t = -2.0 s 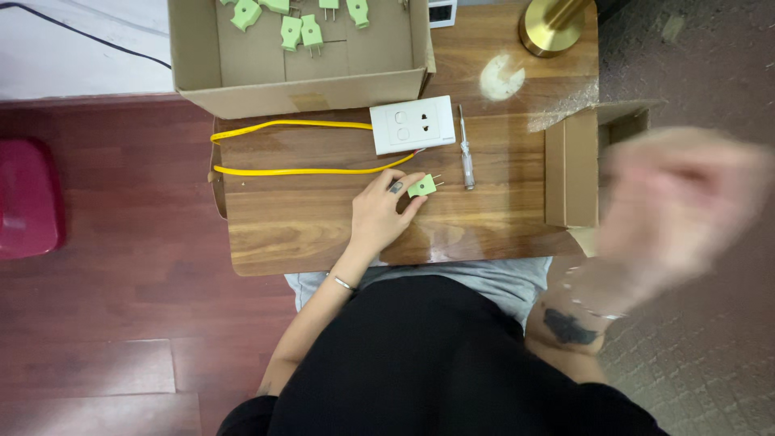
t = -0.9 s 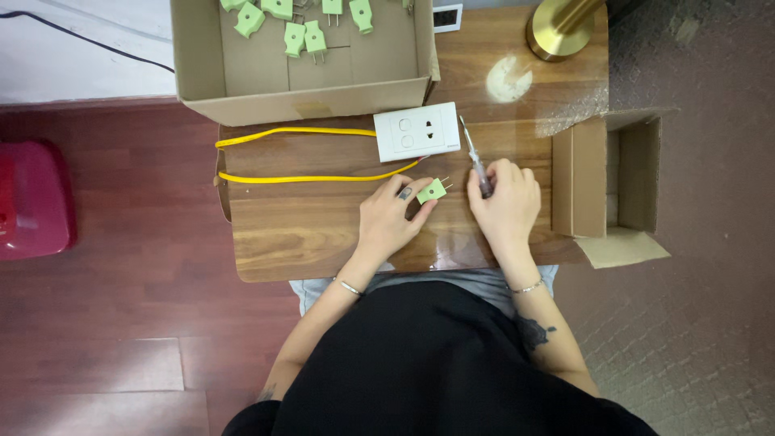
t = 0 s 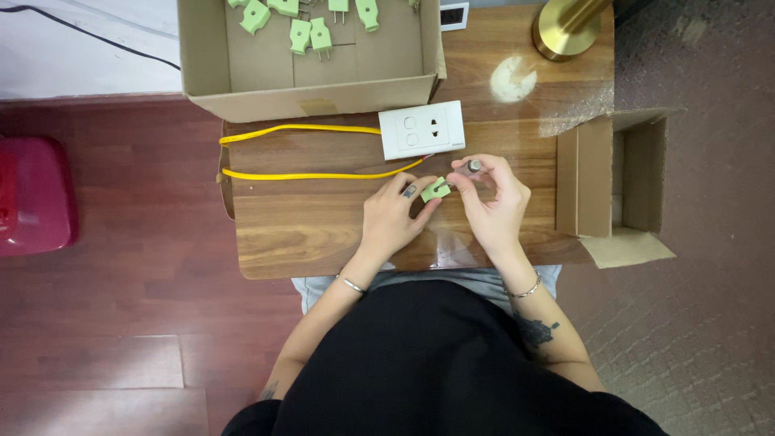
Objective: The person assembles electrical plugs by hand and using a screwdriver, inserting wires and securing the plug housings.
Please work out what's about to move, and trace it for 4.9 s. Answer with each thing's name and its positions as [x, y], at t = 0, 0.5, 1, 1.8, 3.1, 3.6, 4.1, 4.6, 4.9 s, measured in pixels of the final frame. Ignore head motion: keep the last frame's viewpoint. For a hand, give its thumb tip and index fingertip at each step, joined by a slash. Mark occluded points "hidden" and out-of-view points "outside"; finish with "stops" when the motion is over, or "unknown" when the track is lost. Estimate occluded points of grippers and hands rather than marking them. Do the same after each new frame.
clear-handled screwdriver: [461, 172] [455, 176] [447, 183] [456, 183] [455, 190] [448, 186] [445, 190] [446, 184] [446, 194]
right hand: [450, 170]/[465, 163] [443, 174]/[455, 167] [438, 182]/[439, 179] [447, 191]/[457, 169] [440, 197]/[459, 183] [457, 188]/[437, 174] [433, 199]/[440, 182] [448, 194]/[441, 168] [433, 205]/[444, 186]

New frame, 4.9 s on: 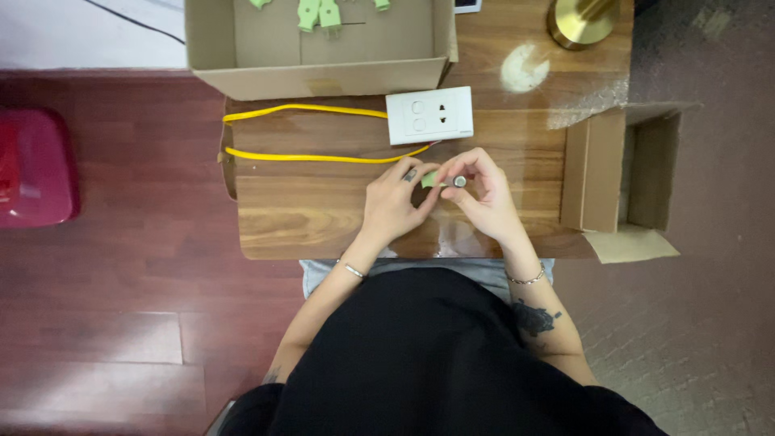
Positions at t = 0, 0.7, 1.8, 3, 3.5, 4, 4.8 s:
right hand: [438, 192]/[450, 174] [442, 179]/[456, 166] [434, 187]/[442, 170] [448, 175]/[437, 168] [436, 189]/[453, 173] [457, 168]/[431, 163] [438, 175]/[439, 158]

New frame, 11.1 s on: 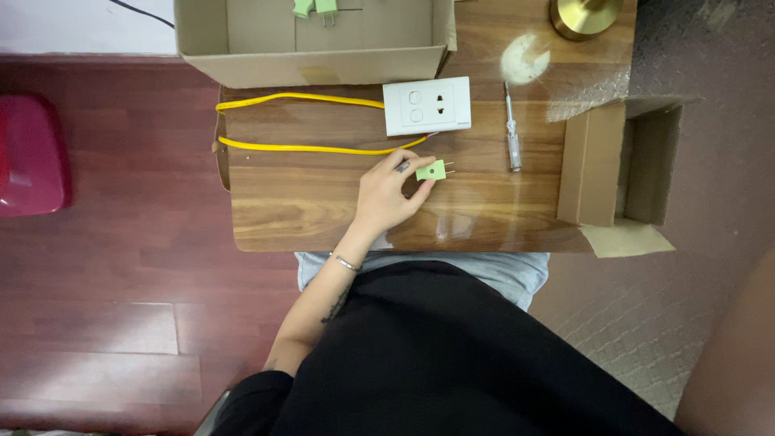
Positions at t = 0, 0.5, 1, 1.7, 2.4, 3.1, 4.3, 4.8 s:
green plug cover: hidden hidden hidden hidden hidden hidden [432, 183] [446, 158]
left hand: [432, 183]/[434, 162] [431, 183]/[432, 162] [429, 181]/[430, 161] [429, 189]/[429, 156] [428, 189]/[428, 166] [427, 199]/[427, 175] stops

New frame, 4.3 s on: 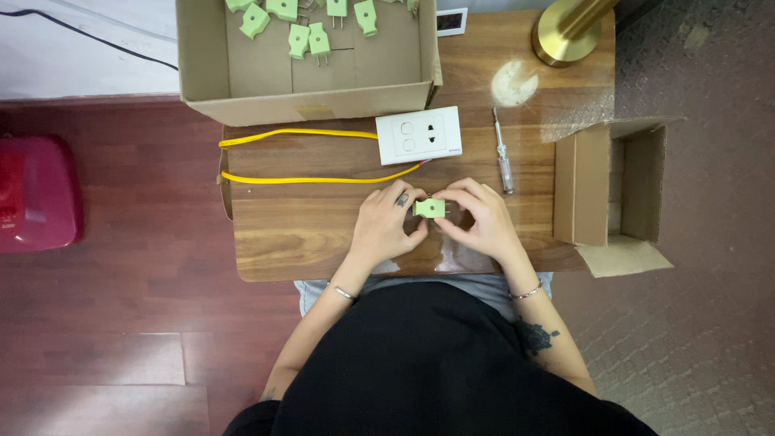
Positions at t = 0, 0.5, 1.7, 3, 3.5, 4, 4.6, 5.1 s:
green plug cover: [430, 207] [442, 182] [441, 185] [458, 176] stops
right hand: [435, 219]/[435, 197] [452, 190]/[446, 174] [451, 189]/[441, 180] [461, 194]/[453, 186] [450, 202]/[449, 202] [448, 203]/[448, 203] [451, 202]/[449, 202] [462, 194]/[462, 197]

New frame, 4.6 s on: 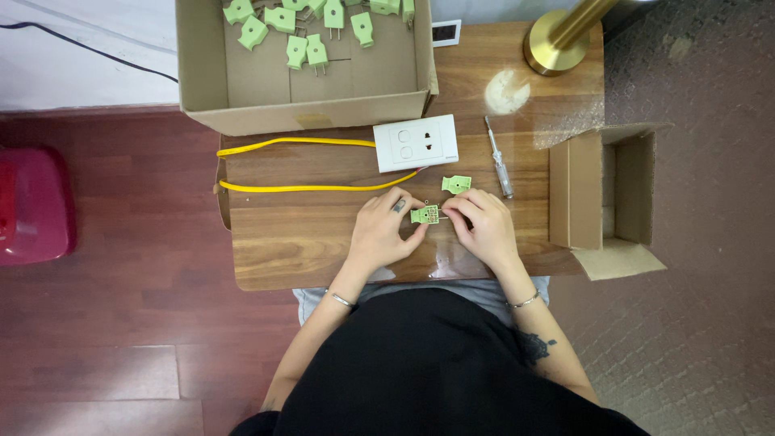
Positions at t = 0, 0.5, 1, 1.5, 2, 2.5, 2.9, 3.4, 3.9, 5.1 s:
metal plug prong: [442, 210] [450, 196] stops
metal plug prong: [442, 218] [442, 218] [442, 217] [441, 217] [441, 217] [443, 216] [447, 200] [450, 198] [449, 198] hidden
left hand: [424, 227]/[421, 208] [424, 228]/[421, 209] [425, 227]/[422, 209] [424, 227]/[421, 209] [424, 227]/[421, 208] [424, 228]/[421, 208] [424, 228]/[422, 208] [424, 228]/[422, 207] [424, 227]/[423, 207] [405, 197]/[406, 193]
right hand: [448, 208]/[446, 208] [458, 200]/[459, 203] [461, 200]/[461, 199] [450, 214]/[447, 210] [441, 220]/[443, 217] [445, 216]/[446, 214] [455, 204]/[456, 205] [458, 202]/[456, 201] [436, 223]/[436, 206] [435, 223]/[435, 206]

